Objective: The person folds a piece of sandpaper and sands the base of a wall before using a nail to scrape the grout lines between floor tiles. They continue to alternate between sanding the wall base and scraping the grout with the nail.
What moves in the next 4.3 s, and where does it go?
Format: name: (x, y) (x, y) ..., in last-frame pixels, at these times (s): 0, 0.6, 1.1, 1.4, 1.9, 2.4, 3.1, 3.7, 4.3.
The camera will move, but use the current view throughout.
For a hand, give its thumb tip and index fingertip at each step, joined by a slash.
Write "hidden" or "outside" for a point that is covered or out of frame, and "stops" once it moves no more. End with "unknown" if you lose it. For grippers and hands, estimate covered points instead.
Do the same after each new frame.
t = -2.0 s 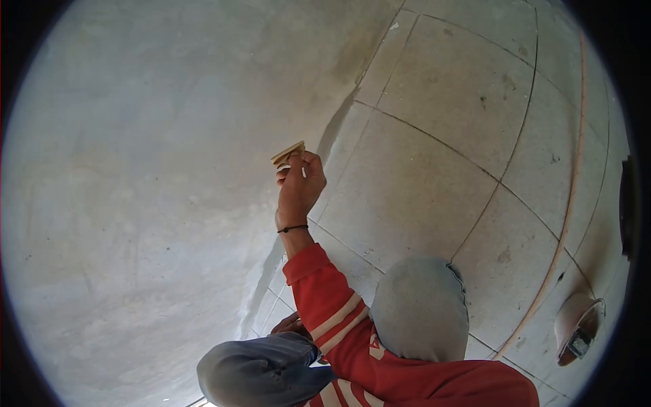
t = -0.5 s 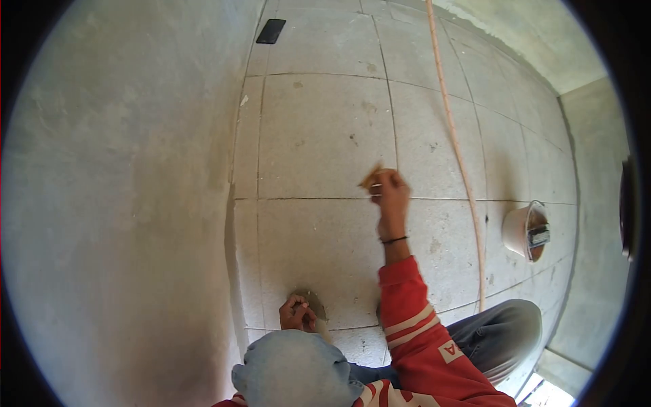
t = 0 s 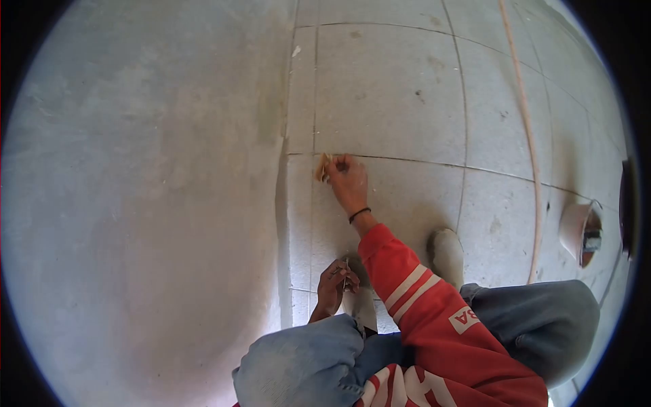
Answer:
folded tan sandpaper: (322, 168) (282, 170) (279, 210) (276, 181) (276, 203) (278, 197) (282, 202) (283, 156) (283, 201)
long steel nail: (346, 273) (314, 301) stops
left hand: (344, 269)/(347, 270) (315, 304)/(318, 305) stops
right hand: (325, 162)/(329, 165) (283, 170)/(285, 172) (283, 197)/(284, 200) (280, 184)/(280, 185) (280, 202)/(281, 203) (283, 196)/(285, 197) (287, 196)/(288, 197) (285, 159)/(287, 160) (285, 200)/(287, 197)

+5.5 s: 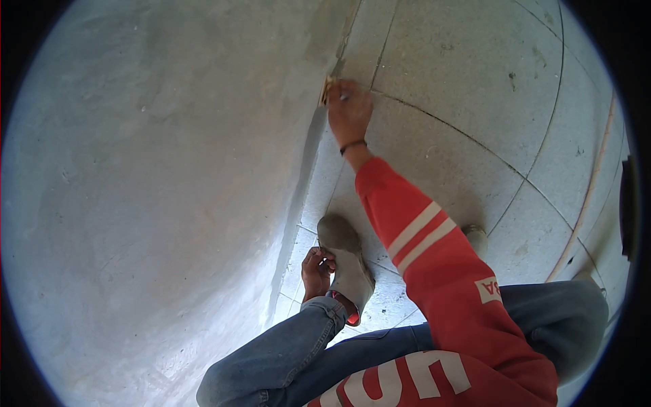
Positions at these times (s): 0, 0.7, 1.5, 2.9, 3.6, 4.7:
folded tan sandpaper: (328, 91) (309, 168) (315, 142) (303, 163) (313, 127) (319, 106)
right hand: (329, 96)/(330, 101) (315, 158)/(317, 158) (320, 148)/(322, 146) (309, 157)/(311, 160) (321, 123)/(322, 125) (323, 108)/(326, 111)

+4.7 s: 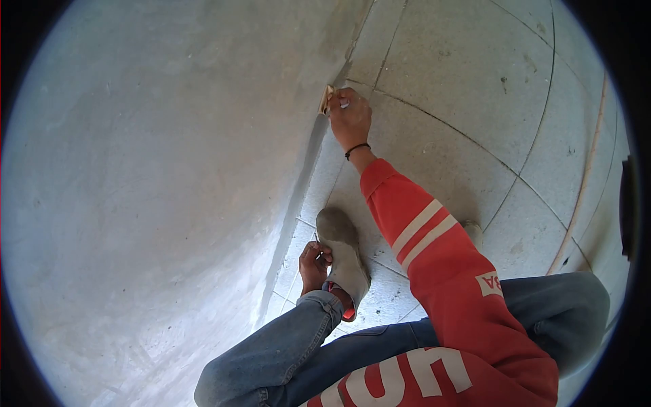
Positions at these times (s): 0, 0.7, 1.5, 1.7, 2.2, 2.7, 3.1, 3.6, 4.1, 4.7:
folded tan sandpaper: (327, 100) (300, 187) (323, 125) (314, 150) (320, 138) (328, 110) (319, 151) (318, 134) (318, 139) (327, 128)
right hand: (331, 102)/(333, 105) (303, 176)/(308, 180) (326, 126)/(326, 128) (321, 146)/(323, 146) (321, 139)/(324, 136) (333, 113)/(331, 117) (326, 149)/(327, 150) (325, 130)/(327, 129) (328, 132)/(329, 132) (333, 130)/(333, 130)

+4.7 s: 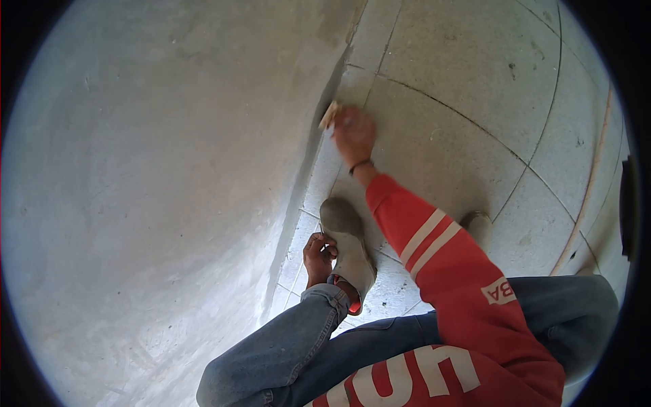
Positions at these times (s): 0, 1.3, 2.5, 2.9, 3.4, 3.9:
folded tan sandpaper: (330, 115) (335, 85) hidden (383, 146) stops
long steel nail: (323, 235) (324, 236) (329, 162) (361, 151) (357, 80) (365, 76)
left hand: (320, 235)/(326, 238) (321, 238)/(325, 239) (324, 166)/(334, 169) (348, 148)/(350, 150) (349, 177)/(346, 170) (350, 177)/(349, 173)
right hand: (335, 117)/(335, 117) (338, 84)/(339, 90) (335, 154)/(342, 152) (362, 110)/(358, 109) (358, 81)/(358, 77) (371, 80)/(373, 78)

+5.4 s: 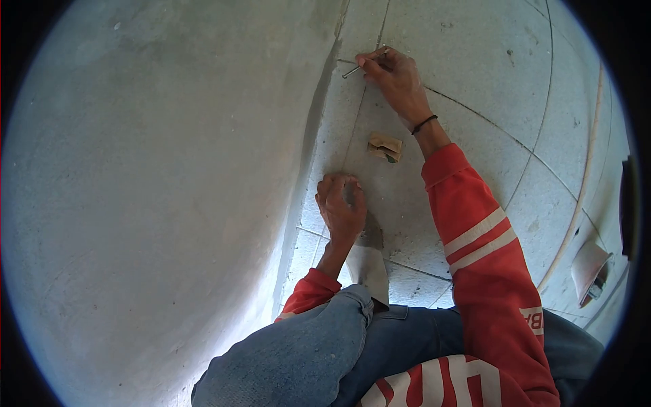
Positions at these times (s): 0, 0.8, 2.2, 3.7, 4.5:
long steel nail: (361, 66) (352, 77) (343, 113) (379, 106) (360, 81)
left hand: (356, 188)/(355, 182) (354, 186)/(354, 183) (353, 187)/(355, 183) (356, 189)/(355, 183) (369, 189)/(370, 185)
right hand: (363, 62)/(362, 64) (352, 78)/(351, 77) (344, 114)/(344, 111) (370, 109)/(378, 112) (359, 83)/(360, 80)

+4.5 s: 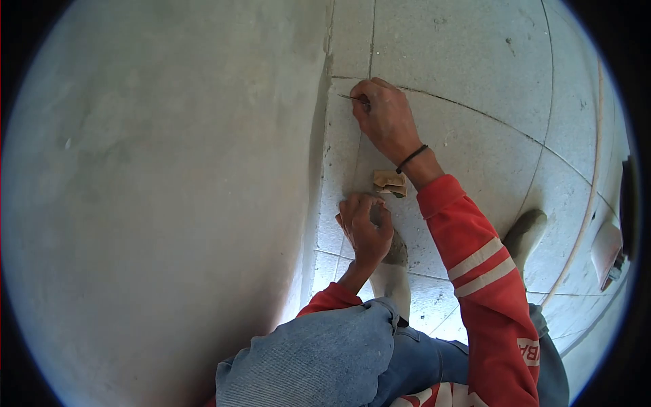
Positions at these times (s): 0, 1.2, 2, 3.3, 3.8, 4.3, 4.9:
folded tan sandpaper: (390, 183) (390, 183) (390, 183) (390, 183) (327, 142) stops
long steel nail: (357, 99) (347, 100) (345, 108) (428, 128) stops
left hand: (382, 209)/(381, 205) (382, 210)/(382, 205) (382, 209)/(382, 204) (377, 211)/(378, 208) (379, 222)/(365, 215) (382, 220)/(367, 211) (376, 216)/(362, 207)
right hand: (357, 102)/(358, 98) (348, 103)/(347, 101) (347, 110)/(346, 107) (397, 194)/(394, 184) (338, 136)/(341, 133) (330, 151)/(332, 139) (328, 149)/(330, 135)

